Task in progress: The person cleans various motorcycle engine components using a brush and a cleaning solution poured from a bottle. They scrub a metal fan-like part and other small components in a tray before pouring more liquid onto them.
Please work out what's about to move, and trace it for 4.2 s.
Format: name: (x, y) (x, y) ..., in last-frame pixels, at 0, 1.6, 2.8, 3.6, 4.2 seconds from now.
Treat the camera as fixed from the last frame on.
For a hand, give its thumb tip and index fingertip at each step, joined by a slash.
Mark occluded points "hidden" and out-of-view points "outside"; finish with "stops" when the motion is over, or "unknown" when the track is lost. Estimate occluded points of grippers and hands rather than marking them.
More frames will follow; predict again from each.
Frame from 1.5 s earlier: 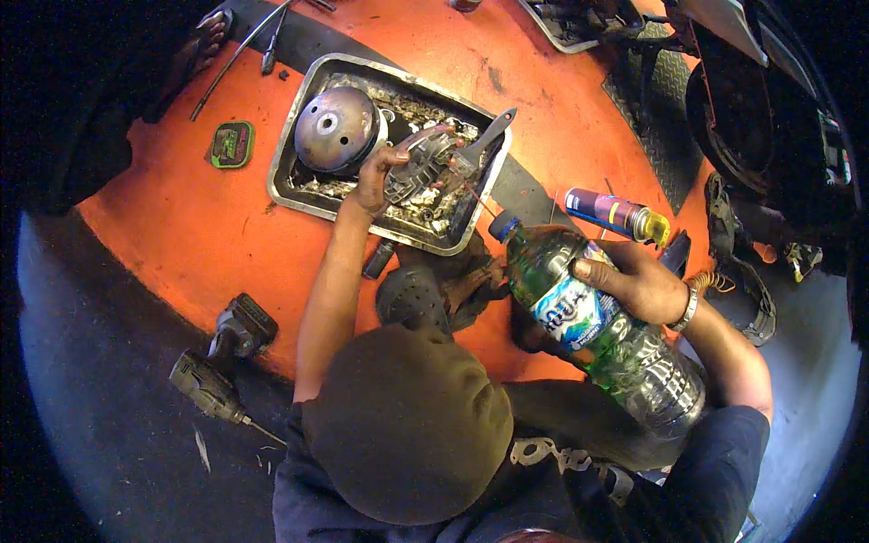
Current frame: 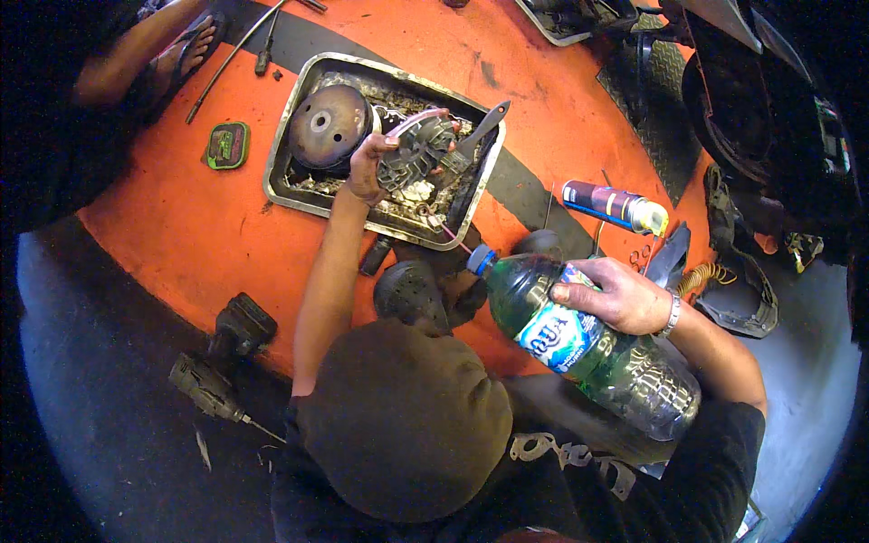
finned metal pulley disc: (417, 151) (413, 149) (421, 147) (439, 153) (436, 149)
Aqua plastic bottle with red straw: (587, 339) (612, 348) (617, 327) (608, 323) (612, 315)
left hand: (369, 140)/(438, 114) (382, 125)/(433, 107) (374, 110)/(409, 126) (391, 118)/(427, 133) (387, 120)/(420, 131)
right hand: (556, 294)/(562, 305) (592, 299)/(584, 305) (608, 265)/(584, 282) (599, 255)/(570, 251) (600, 243)/(578, 255)

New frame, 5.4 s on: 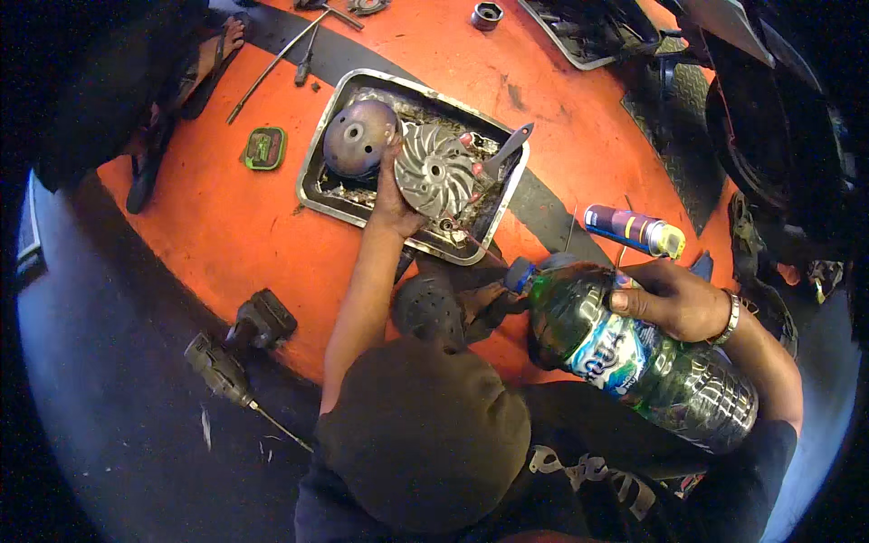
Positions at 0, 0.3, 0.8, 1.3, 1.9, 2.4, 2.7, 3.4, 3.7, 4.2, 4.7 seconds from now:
finned metal pulley disc: (434, 170) (434, 169) (435, 167) (460, 104) (605, 96) (442, 190) (334, 219) (302, 242) stops
Aqua plastic bottle with red straw: (635, 353) (641, 356) (642, 342) (675, 289) (672, 261) (719, 145) (700, 110) (674, 144) (682, 142) stops
dark clutch bell with holes: (360, 137) (360, 137) (360, 137) (360, 137) (360, 137) (360, 137) (360, 137) (360, 137) (370, 130) (376, 115) (341, 98)
left hand: (398, 129)/(453, 127) (388, 133)/(449, 126) (394, 165)/(452, 129) (392, 52)/(463, 47) outside/(480, 21) (461, 145)/(400, 86) (349, 243)/(313, 169) (320, 230)/(267, 199) (386, 176)/(348, 125) (378, 153)/(355, 115) (311, 107)/(293, 104)
right hand: (615, 297)/(598, 303) (608, 310)/(602, 320) (613, 293)/(612, 304) (640, 227)/(630, 237) (665, 270)/(643, 194) (749, 152)/(750, 113) (729, 117)/(735, 93) (689, 162)/(706, 151) (671, 188)/(670, 176) (422, 158)/(400, 135) (481, 140)/(476, 110)

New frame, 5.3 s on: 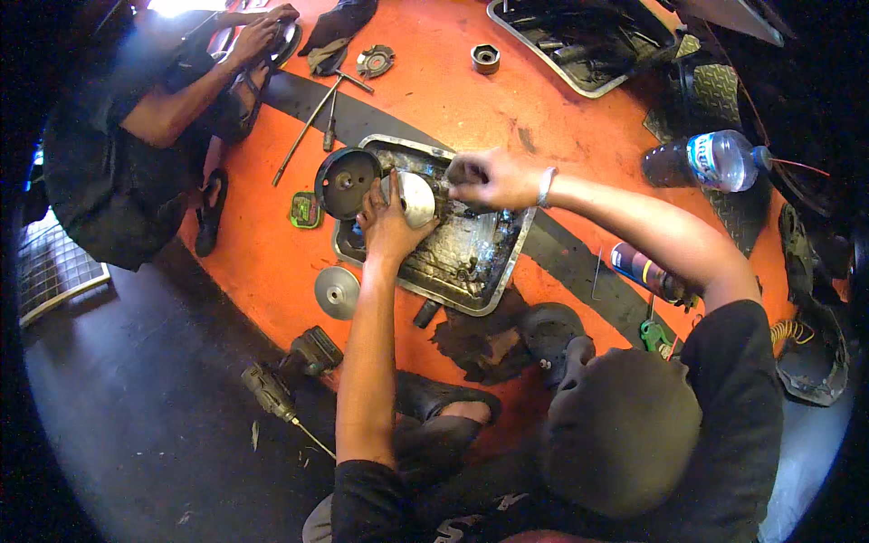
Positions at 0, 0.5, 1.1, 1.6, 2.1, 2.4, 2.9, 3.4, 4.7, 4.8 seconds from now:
silver variator pulley with roller slots: (413, 201) (416, 232) (372, 289) (400, 280) (429, 287) (420, 289) (430, 270) (446, 262) (413, 277) (417, 277)
dark-handled paintbrush: (466, 175) (442, 171) (379, 240) (453, 190) (493, 226) (451, 207) (457, 211) (475, 227) (470, 232) (458, 236)
left hand: (433, 223)/(394, 169) (445, 251)/(396, 200) (344, 301)/(354, 276) (361, 288)/(391, 252) (387, 290)/(417, 258) (379, 297)/(411, 258) (392, 271)/(423, 238) (407, 246)/(443, 232) (374, 258)/(413, 240) (379, 258)/(414, 239)
right hand: (462, 199)/(462, 184) (435, 184)/(443, 167) (399, 246)/(390, 229) (459, 205)/(464, 193) (490, 224)/(497, 222) (463, 213)/(456, 200) (467, 214)/(464, 207) (475, 236)/(470, 227) (459, 224)/(459, 203) (456, 228)/(456, 209)

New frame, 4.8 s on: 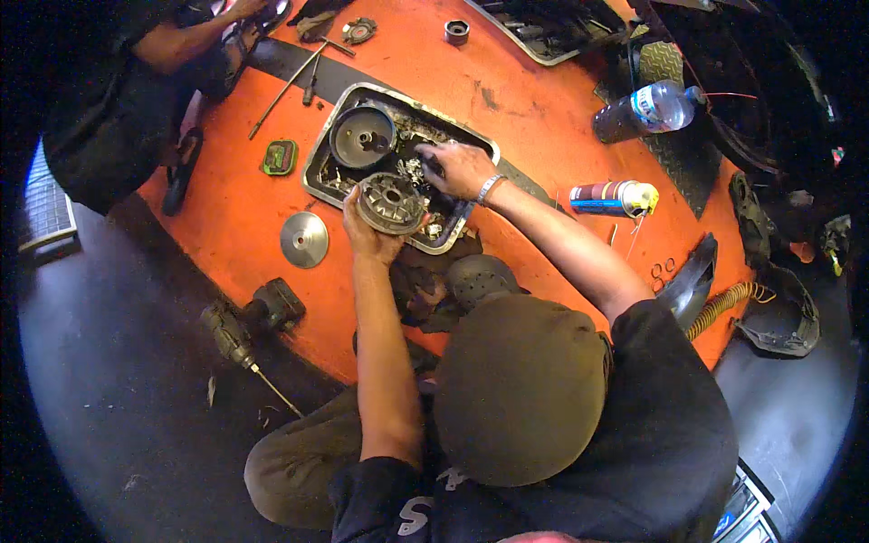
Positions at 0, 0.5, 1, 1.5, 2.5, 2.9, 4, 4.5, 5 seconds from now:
silver variator pulley with roller slots: (390, 204) (410, 214) (415, 214) (417, 214) (411, 198) (409, 196) (406, 207) (395, 205) (410, 200)
dark-handled paintbrush: (430, 163) (453, 187) (447, 193) (455, 204) (461, 189) (455, 202) (452, 199) (441, 177) (458, 192)
left hand: (353, 189)/(386, 175) (385, 192)/(401, 179) (389, 185)/(411, 183) (393, 186)/(412, 179) (395, 182)/(400, 163) (394, 180)/(398, 161) (370, 182)/(403, 168) (362, 186)/(391, 170) (393, 186)/(399, 162)
right hand: (426, 167)/(425, 153) (429, 187)/(429, 180) (431, 204)/(428, 186) (435, 207)/(429, 190) (435, 192)/(437, 178) (434, 200)/(431, 181) (425, 202)/(423, 183) (429, 178)/(431, 162) (436, 191)/(435, 179)

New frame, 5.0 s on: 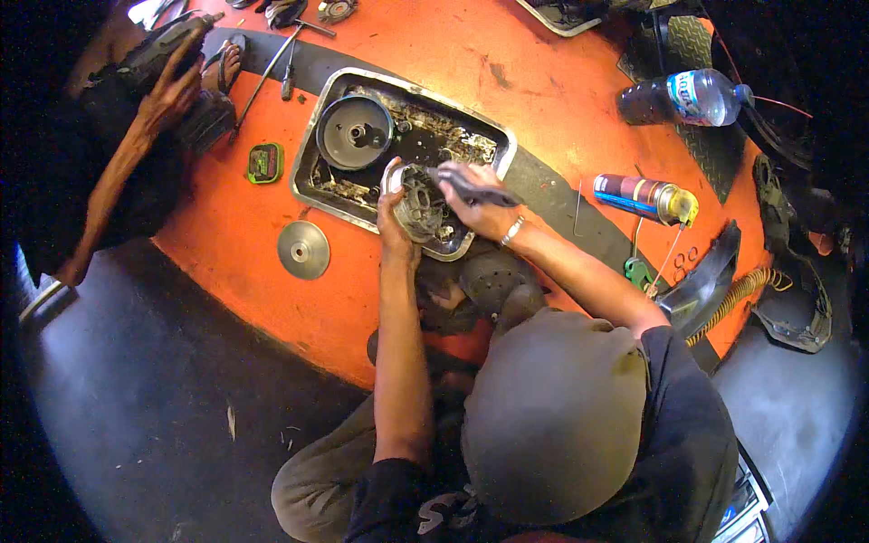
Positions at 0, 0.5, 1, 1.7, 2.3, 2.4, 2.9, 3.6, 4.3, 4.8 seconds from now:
silver variator pulley with roller slots: (415, 202) (417, 199) (417, 198) (400, 201) (393, 197) (396, 197) (405, 202) (406, 204) (405, 203) (389, 200)
dark-handled paintbrush: (470, 190) (468, 197) (480, 196) (455, 161) (470, 174) (460, 183) (464, 176) (461, 202) (462, 201) (469, 157)
left hand: (394, 189)/(399, 157) (411, 199)/(405, 156) (417, 204)/(403, 156) (338, 203)/(385, 164) (370, 206)/(370, 157) (374, 206)/(372, 156) (387, 201)/(382, 158) (390, 206)/(381, 160) (397, 203)/(383, 158) (332, 202)/(374, 165)
right hand: (444, 190)/(443, 175) (441, 198)/(442, 178) (449, 197)/(452, 178) (435, 166)/(439, 145) (432, 181)/(433, 166) (429, 185)/(430, 169) (439, 187)/(442, 168) (434, 194)/(434, 176) (438, 194)/(437, 179) (441, 160)/(446, 143)

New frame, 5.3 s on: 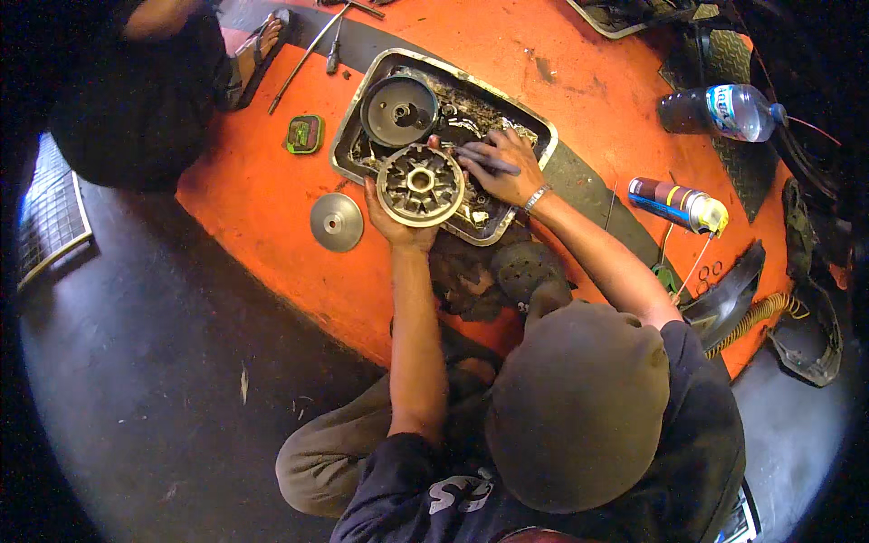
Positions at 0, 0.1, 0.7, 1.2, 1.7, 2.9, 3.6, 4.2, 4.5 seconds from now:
silver variator pulley with roller slots: (420, 186) (430, 187) (446, 182) (451, 186) (448, 185) (451, 180) (407, 179) (429, 176) (433, 175)
dark-handled paintbrush: (482, 160) (494, 157) (495, 174) (499, 181) (500, 178) (509, 172) (493, 125) (507, 171) (505, 174)
left hand: (366, 176)/(412, 142) (378, 175)/(425, 145) (426, 174)/(436, 139) (430, 173)/(443, 144) (431, 172)/(440, 142) (450, 195)/(445, 138) (367, 176)/(388, 137) (412, 177)/(411, 133) (431, 187)/(418, 131)
right hand: (468, 162)/(468, 148) (470, 155)/(474, 143) (467, 171)/(465, 154) (474, 181)/(472, 162) (475, 180)/(476, 165) (480, 174)/(484, 174) (466, 131)/(469, 118) (478, 164)/(476, 156) (473, 174)/(474, 168)

